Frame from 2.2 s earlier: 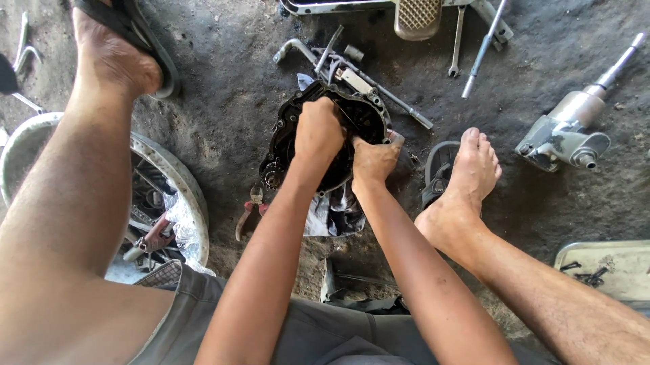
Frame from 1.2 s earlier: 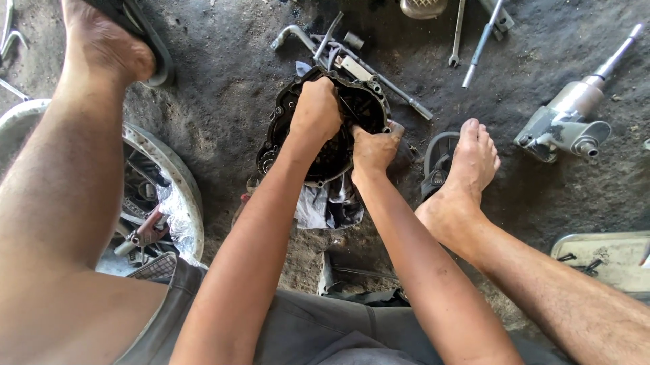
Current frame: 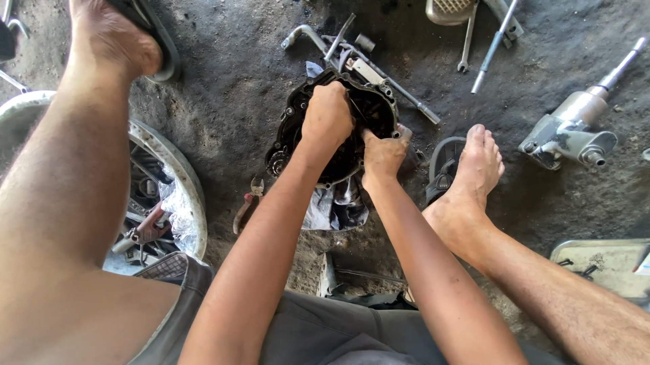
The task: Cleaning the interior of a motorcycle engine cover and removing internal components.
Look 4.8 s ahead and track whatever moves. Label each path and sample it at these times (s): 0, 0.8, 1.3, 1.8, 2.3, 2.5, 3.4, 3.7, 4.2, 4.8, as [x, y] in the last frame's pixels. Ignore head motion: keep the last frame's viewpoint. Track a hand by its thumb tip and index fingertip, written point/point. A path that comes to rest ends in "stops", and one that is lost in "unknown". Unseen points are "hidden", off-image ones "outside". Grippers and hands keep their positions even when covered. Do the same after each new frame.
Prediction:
left hand: [338, 112]/[341, 105] [342, 111]/[348, 109] [342, 112]/[346, 110] [342, 115]/[346, 113] [344, 118]/[347, 115] [342, 118]/[347, 118] [344, 140]/[342, 140] [344, 141]/[342, 139] [346, 138]/[343, 136] [346, 136]/[340, 136]

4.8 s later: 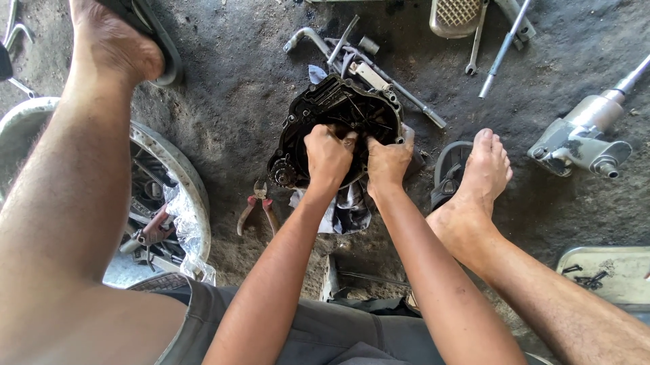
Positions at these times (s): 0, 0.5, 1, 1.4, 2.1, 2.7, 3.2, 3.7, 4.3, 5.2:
left hand: [351, 136]/[345, 136] [353, 136]/[346, 140] [353, 135]/[345, 135] [349, 135]/[341, 136] [355, 134]/[355, 132] [352, 141]/[353, 138] [354, 137]/[354, 135] [355, 137]/[359, 134] [353, 137]/[359, 134] [357, 127]/[347, 133]
right hand: [366, 138]/[392, 124] [364, 136]/[394, 124] [368, 141]/[394, 129] [370, 143]/[394, 130] [371, 146]/[394, 130] [372, 144]/[392, 131] [368, 138]/[390, 126] [368, 141]/[386, 130] [360, 141]/[378, 134] [368, 138]/[389, 132]

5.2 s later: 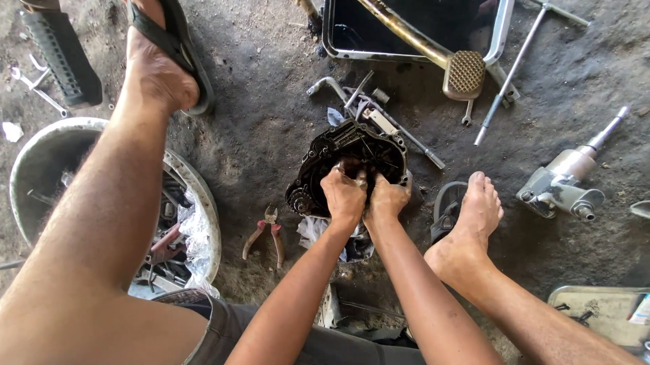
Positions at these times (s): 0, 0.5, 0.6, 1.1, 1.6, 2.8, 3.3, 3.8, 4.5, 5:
left hand: [364, 170]/[355, 174] [363, 170]/[355, 172] [362, 169]/[354, 172] [358, 168]/[354, 170] [359, 169]/[354, 172] [360, 178]/[354, 179] [365, 180]/[355, 185] [365, 177]/[358, 186] [363, 185]/[353, 189] [364, 185]/[356, 189]
right hand: [370, 178]/[390, 173] [378, 172]/[405, 154] [381, 171]/[402, 151] [370, 161]/[394, 128] [371, 161]/[398, 129] [373, 170]/[401, 139] [375, 171]/[399, 140] [374, 174]/[401, 147] [372, 185]/[392, 183] [370, 176]/[384, 180]

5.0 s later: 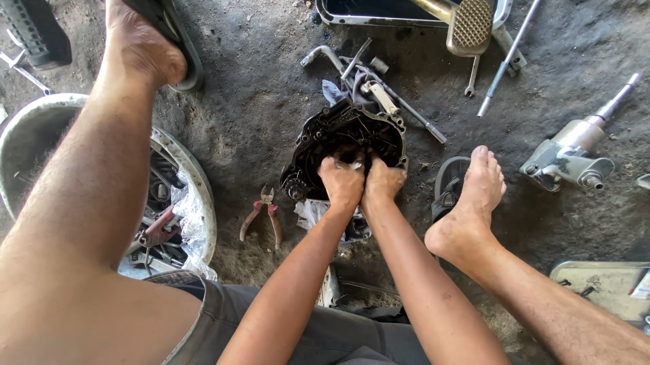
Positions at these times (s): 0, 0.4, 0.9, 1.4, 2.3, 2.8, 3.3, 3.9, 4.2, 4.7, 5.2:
black oily motorcycle engine cover: [344, 150] [342, 147] [343, 149] [360, 163] [367, 163] [369, 155] [367, 152] [368, 147] stops
left hand: [360, 160]/[352, 164] [357, 153]/[354, 151] [343, 158]/[346, 156] [324, 158]/[326, 153] [340, 168]/[335, 147] [340, 161]/[356, 134] [337, 159]/[343, 136] [335, 140]/[351, 121] [342, 154]/[369, 118] [339, 149]/[363, 112] [345, 147]/[366, 111]
right hand: [366, 150]/[380, 155] [368, 163]/[377, 163] [370, 160]/[389, 151] [382, 146]/[395, 115] [380, 127]/[379, 104] [379, 122]/[382, 97] [375, 121]/[383, 91] [376, 116]/[384, 85] stops

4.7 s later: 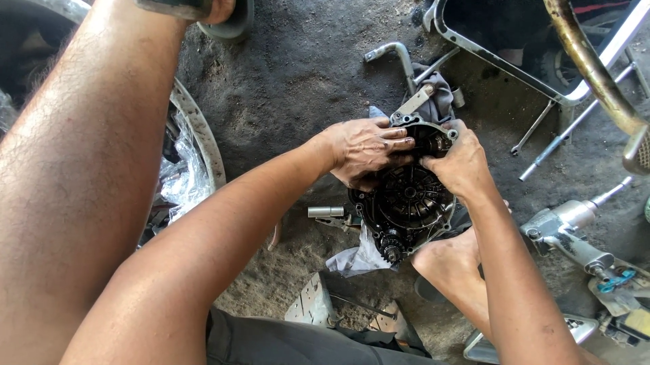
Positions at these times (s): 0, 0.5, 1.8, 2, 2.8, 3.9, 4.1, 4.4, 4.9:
left hand: [373, 185]/[412, 156] [370, 179]/[408, 151] [401, 155]/[414, 120] [406, 142]/[378, 93] [397, 144]/[370, 100] [399, 144]/[362, 94] [398, 144]/[362, 96] [393, 139]/[362, 95] [389, 133]/[362, 92]
right hand: [424, 164]/[441, 132] [422, 164]/[439, 132] [424, 162]/[454, 136] [420, 160]/[454, 133] [417, 154]/[448, 129] [415, 153]/[437, 132] [416, 151]/[440, 132] [417, 151]/[447, 128] [425, 146]/[455, 84]

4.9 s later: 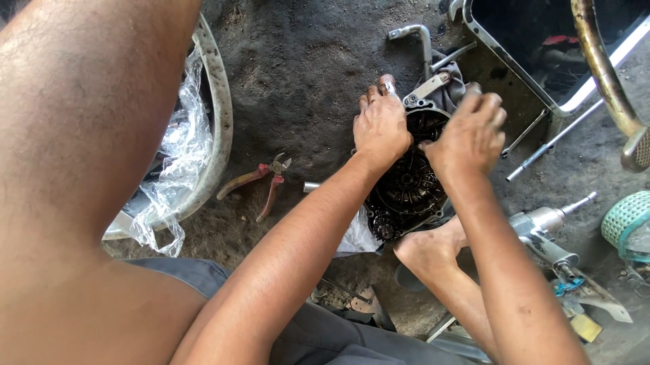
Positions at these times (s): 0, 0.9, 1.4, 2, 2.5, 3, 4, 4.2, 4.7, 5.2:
left hand: [399, 128]/[380, 83] [395, 114]/[379, 77] [396, 115]/[380, 80] [390, 133]/[393, 92] [380, 168]/[378, 166] [383, 168]/[390, 163] [371, 190]/[368, 190] [371, 189]/[367, 189] [371, 190]/[370, 191] [372, 188]/[377, 190]
right hand: [432, 146]/[474, 93] [445, 119]/[426, 80] [441, 122]/[420, 83] [430, 140]/[441, 91] [427, 139]/[437, 93] [427, 142]/[440, 94] [425, 144]/[440, 95] [424, 144]/[439, 94] [425, 142]/[440, 95] [427, 141]/[466, 99]

